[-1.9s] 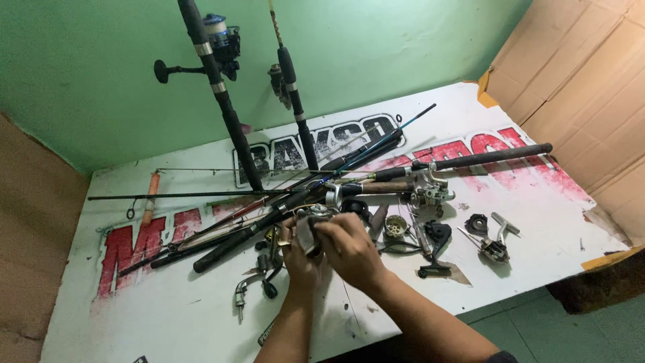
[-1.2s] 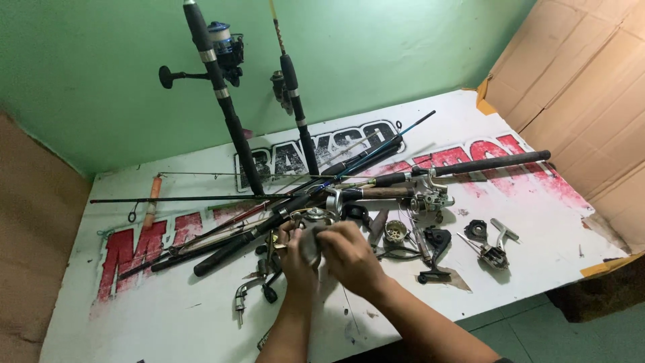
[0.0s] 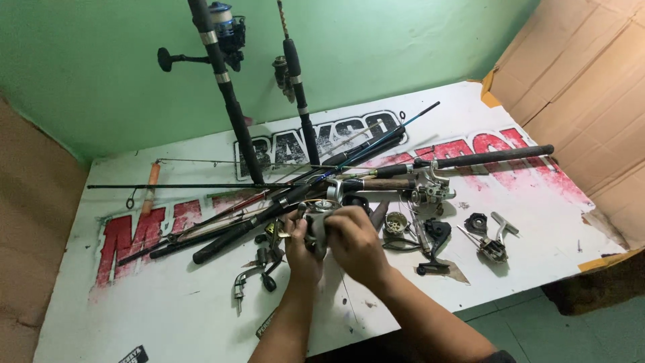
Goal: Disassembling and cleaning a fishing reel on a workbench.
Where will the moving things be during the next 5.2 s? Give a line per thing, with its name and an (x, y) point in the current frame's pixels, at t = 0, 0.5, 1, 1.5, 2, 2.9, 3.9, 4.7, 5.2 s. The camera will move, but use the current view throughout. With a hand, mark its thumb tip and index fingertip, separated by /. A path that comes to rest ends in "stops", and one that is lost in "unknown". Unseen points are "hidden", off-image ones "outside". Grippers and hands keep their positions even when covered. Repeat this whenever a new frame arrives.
silver spinning reel: (309, 222) (312, 223) (313, 223) (310, 225) (311, 228) (308, 224) (316, 218) (303, 218) (341, 186)
grey cleaning cloth: (317, 231) (321, 232) (317, 229) (311, 230) (321, 228) (323, 219) (327, 212) (313, 214) (361, 187)
left hand: (302, 221)/(307, 210) (306, 222)/(308, 215) (306, 228)/(312, 215) (303, 224)/(306, 219) (295, 226)/(299, 219) (320, 226)/(307, 213) (313, 221)/(308, 199) (311, 226)/(292, 199) (342, 210)/(339, 177)
right hand: (331, 228)/(325, 222) (334, 231)/(328, 225) (330, 227)/(322, 223) (323, 232)/(315, 229) (333, 228)/(324, 226) (332, 219)/(329, 211) (335, 218)/(333, 211) (322, 220)/(315, 212) (342, 202)/(346, 195)

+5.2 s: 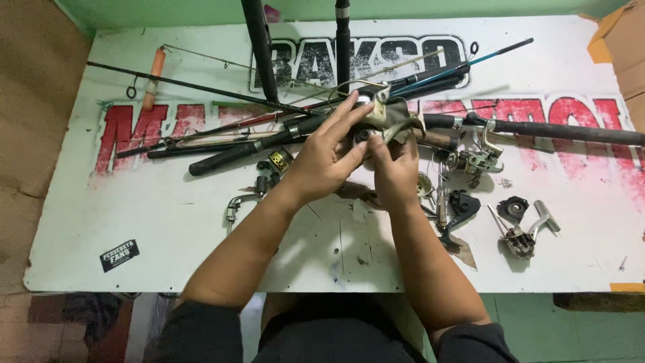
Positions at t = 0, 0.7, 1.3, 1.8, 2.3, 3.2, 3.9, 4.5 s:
silver spinning reel: (375, 117) (374, 112) (355, 115) (332, 123) (337, 128) (342, 124) (347, 125) (348, 125)
grey cleaning cloth: (399, 123) (401, 123) (371, 153) (387, 129) (345, 141) (349, 139) (364, 151) (371, 152)
left hand: (366, 149)/(375, 106) (376, 137)/(341, 94) (357, 137)/(332, 97) (344, 139)/(315, 109) (345, 155)/(320, 120) (345, 150)/(325, 113) (347, 154)/(328, 113) (350, 155)/(331, 114)
right hand: (370, 137)/(377, 129) (380, 130)/(380, 124) (360, 139)/(364, 135) (370, 132)/(376, 130) (347, 152)/(341, 142) (355, 148)/(347, 145) (354, 149)/(355, 141) (362, 149)/(363, 139)

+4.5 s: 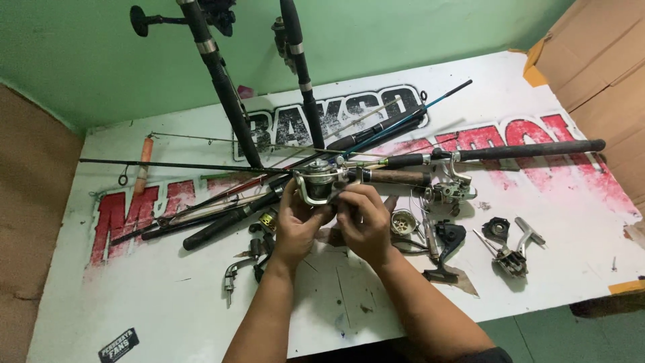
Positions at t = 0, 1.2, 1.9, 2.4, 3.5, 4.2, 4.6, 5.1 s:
silver spinning reel: (322, 185) (319, 182) (340, 181) (329, 184) stops
grey cleaning cloth: (348, 206) (340, 185) (335, 210) (342, 199) (333, 208) (347, 216) (328, 183) (346, 196)
left hand: (330, 212)/(305, 178) (330, 211)/(305, 176) (337, 212)/(319, 180) (334, 216)/(310, 178) stops
right hand: (339, 204)/(338, 195) (342, 194)/(339, 190) (334, 208)/(329, 205) (346, 196)/(340, 196) (340, 205)/(333, 204) (349, 191)/(344, 187) (342, 204)/(329, 192) (346, 198)/(341, 188)

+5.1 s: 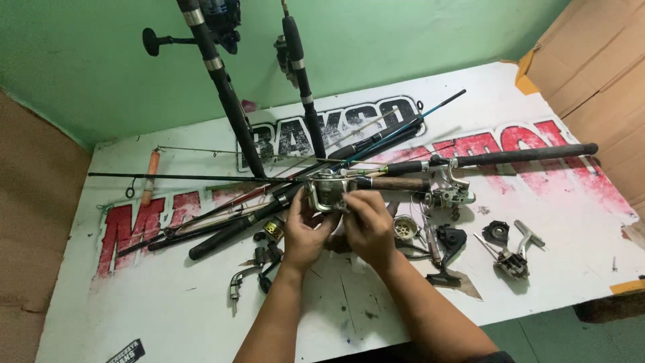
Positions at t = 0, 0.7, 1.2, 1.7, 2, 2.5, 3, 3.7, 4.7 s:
silver spinning reel: (329, 193) (325, 191) (317, 192) (317, 192) (315, 195) (316, 196) (318, 191) (326, 197) (329, 195)
grey cleaning cloth: (347, 205) (328, 194) (344, 181) (318, 214) (319, 216) (326, 212) (325, 209) (335, 217) (338, 214)
left hand: (340, 217)/(314, 186) (335, 217)/(313, 187) (332, 218)/(303, 187) (328, 221)/(300, 191) (329, 223)/(302, 193) (330, 226)/(301, 191) (329, 221)/(304, 187) (334, 227)/(315, 191) (332, 228)/(312, 188)
right hand: (347, 206)/(342, 196) (332, 214)/(325, 206) (352, 176)/(349, 174) (337, 228)/(321, 198) (335, 227)/(316, 203) (340, 214)/(323, 197) (348, 217)/(323, 196) (350, 221)/(332, 201) (351, 216)/(337, 196)

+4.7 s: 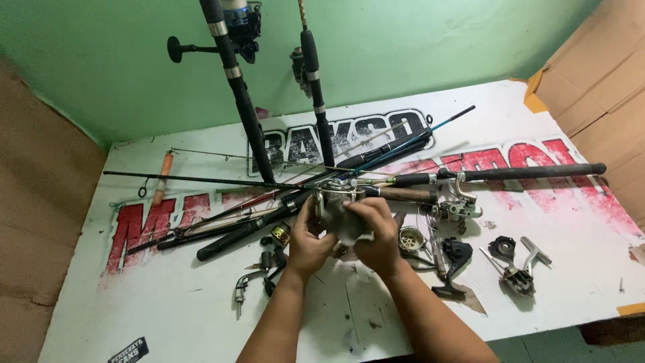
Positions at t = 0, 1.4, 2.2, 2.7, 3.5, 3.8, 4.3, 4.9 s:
left hand: (339, 235)/(321, 195) (342, 237)/(327, 196) (352, 232)/(331, 196) (351, 229)/(333, 193) (342, 226)/(333, 203) (346, 232)/(335, 209) (349, 233)/(338, 207) (351, 233)/(340, 208)
right hand: (358, 225)/(346, 204) (354, 212)/(350, 199) (348, 218)/(349, 206) (353, 209)/(353, 199) (348, 225)/(342, 215) (348, 230)/(341, 217) (356, 225)/(350, 212) (361, 227)/(348, 208)

